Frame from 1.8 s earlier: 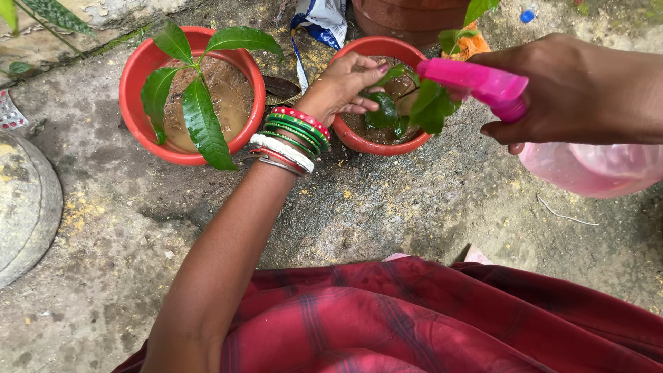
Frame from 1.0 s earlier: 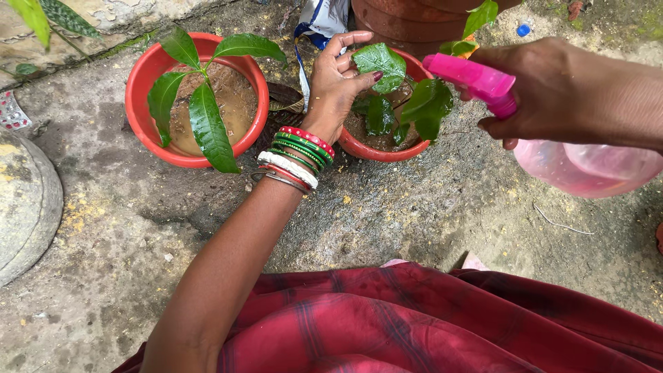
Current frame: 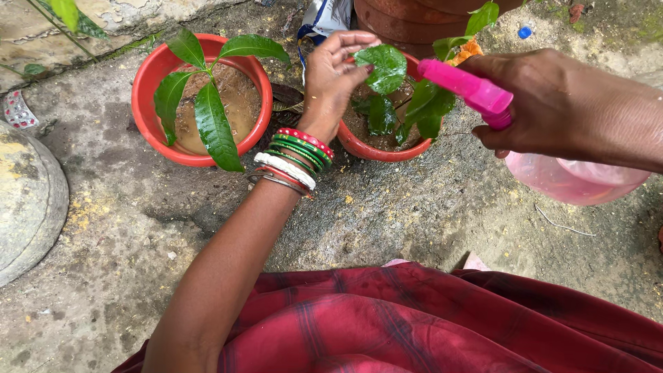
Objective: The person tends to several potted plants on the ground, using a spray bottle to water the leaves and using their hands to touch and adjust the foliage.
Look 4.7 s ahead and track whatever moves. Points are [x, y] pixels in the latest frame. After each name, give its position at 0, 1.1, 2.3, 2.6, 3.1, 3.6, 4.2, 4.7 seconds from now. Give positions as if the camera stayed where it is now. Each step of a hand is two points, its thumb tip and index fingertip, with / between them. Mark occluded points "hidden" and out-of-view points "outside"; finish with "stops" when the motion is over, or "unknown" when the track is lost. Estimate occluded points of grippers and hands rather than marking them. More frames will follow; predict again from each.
pink spray bottle: [537, 139] [579, 155] [579, 164] [577, 164] [577, 165] [566, 163] stops
left hand: [372, 70]/[371, 38] [430, 65]/[436, 64] [445, 107]/[454, 91] [454, 106]/[463, 93] [448, 104]/[451, 89] [440, 97]/[444, 79] [436, 97]/[445, 84] [447, 94]/[442, 87]
right hand: [482, 131]/[471, 89] [525, 145]/[514, 84] [530, 154]/[510, 94] [530, 154]/[511, 95] [526, 157]/[511, 104] [516, 155]/[510, 122] [516, 155]/[503, 111] [517, 155]/[511, 118]

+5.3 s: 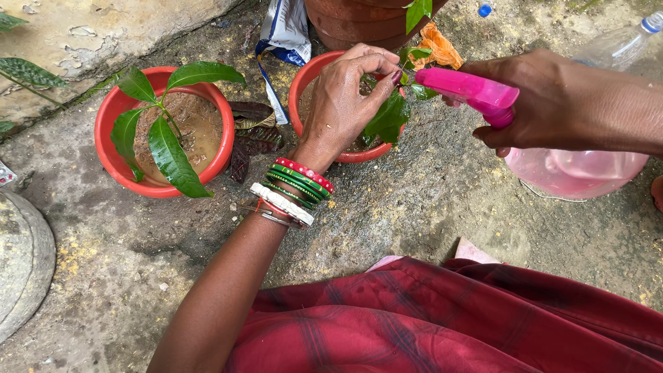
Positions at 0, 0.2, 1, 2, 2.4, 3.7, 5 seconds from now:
left hand: [393, 79]/[388, 78] [393, 78]/[387, 78] [396, 83]/[400, 73] [402, 97]/[398, 85] [402, 98]/[399, 85] [402, 98]/[411, 83] [393, 95]/[393, 69]

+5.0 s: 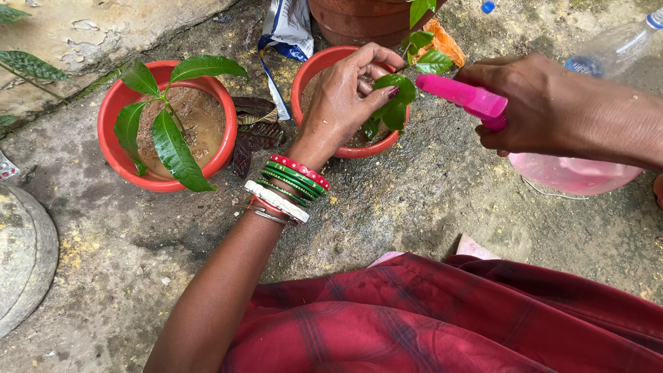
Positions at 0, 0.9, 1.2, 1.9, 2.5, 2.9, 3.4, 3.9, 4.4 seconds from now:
pink spray bottle: [531, 141] [520, 149] [519, 149] [526, 145] [510, 144] [512, 146] [511, 144] [506, 148] [503, 153]
left hand: [395, 91]/[396, 65] [392, 101]/[385, 55] [396, 95]/[381, 71] [392, 96]/[385, 59] [380, 80]/[368, 87] [372, 73]/[359, 93] [375, 74]/[365, 95] [375, 76]/[370, 94] [373, 79]/[384, 88]
right hand: [483, 130]/[475, 96] [479, 137]/[460, 114] [470, 140]/[444, 101] [485, 142]/[463, 94] [467, 140]/[438, 83] [469, 133]/[445, 87] [459, 133]/[448, 90] [461, 141]/[445, 99] [462, 139]/[444, 110]

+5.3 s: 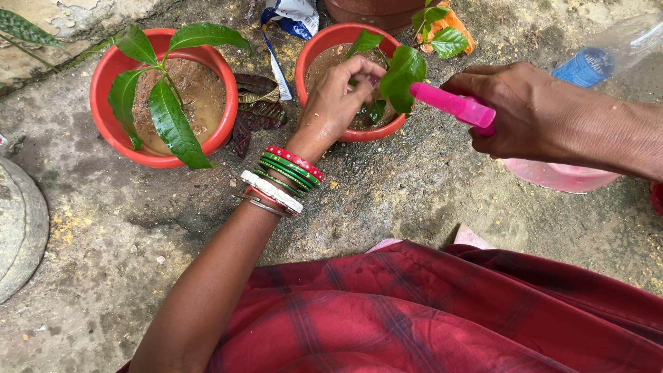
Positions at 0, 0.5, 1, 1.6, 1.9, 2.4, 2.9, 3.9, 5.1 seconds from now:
pink spray bottle: [519, 142] [519, 143] [510, 144] [503, 146] [496, 148] [499, 151] [496, 153] [461, 136] [468, 151]
left hand: [373, 81]/[381, 74] [347, 76]/[347, 55] [348, 88]/[345, 66] [343, 79]/[345, 65] [341, 80]/[344, 66] [346, 87]/[347, 74] [350, 95]/[356, 69] [345, 80]/[346, 80] [339, 95]/[341, 95]
right hand: [476, 131]/[449, 91] [477, 129]/[462, 101] [462, 134]/[443, 97] [454, 134]/[432, 97] [483, 129]/[472, 122] [464, 143]/[441, 116] [451, 143]/[429, 107] [422, 131]/[386, 90] [414, 150]/[389, 73]

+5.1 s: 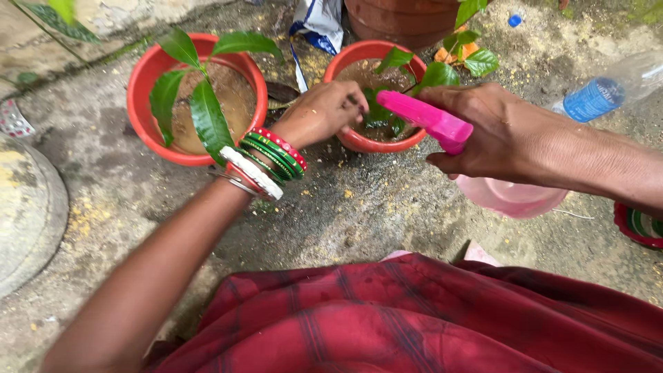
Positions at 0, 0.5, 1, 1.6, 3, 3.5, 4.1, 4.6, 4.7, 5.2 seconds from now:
pink spray bottle: [482, 161] [376, 88] [337, 63] [351, 80] [351, 128] [379, 133] [372, 138] [344, 138] [346, 135] [354, 131]
left hand: [360, 108]/[361, 108] [325, 130]/[335, 108] [336, 132]/[329, 34] [320, 129]/[341, 75] [269, 36]/outside [285, 34]/[290, 7] outside outside outside outside
right hand: [434, 157]/[412, 89] [300, 51]/[316, 6] [282, 22]/outside [327, 62]/[336, 37] [323, 110]/[333, 80] [357, 108]/[373, 68] [349, 117]/[363, 80] [317, 117]/[328, 77] [321, 113]/[334, 70] [332, 107]/[351, 61]

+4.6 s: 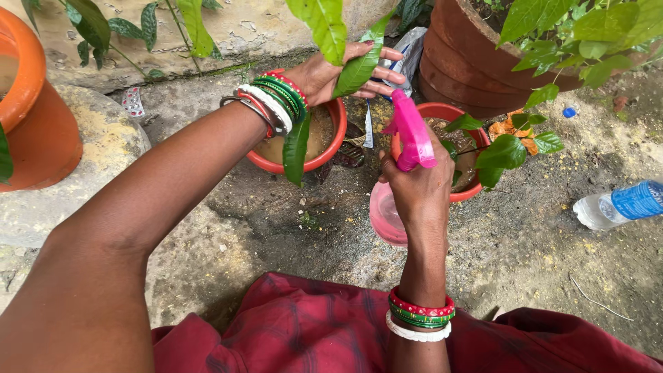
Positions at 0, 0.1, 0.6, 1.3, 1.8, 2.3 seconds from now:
right hand: [384, 155]/[399, 126] [387, 152]/[406, 121] [398, 149]/[422, 117] [398, 149]/[418, 124] [384, 151]/[399, 129] [373, 156]/[392, 131]

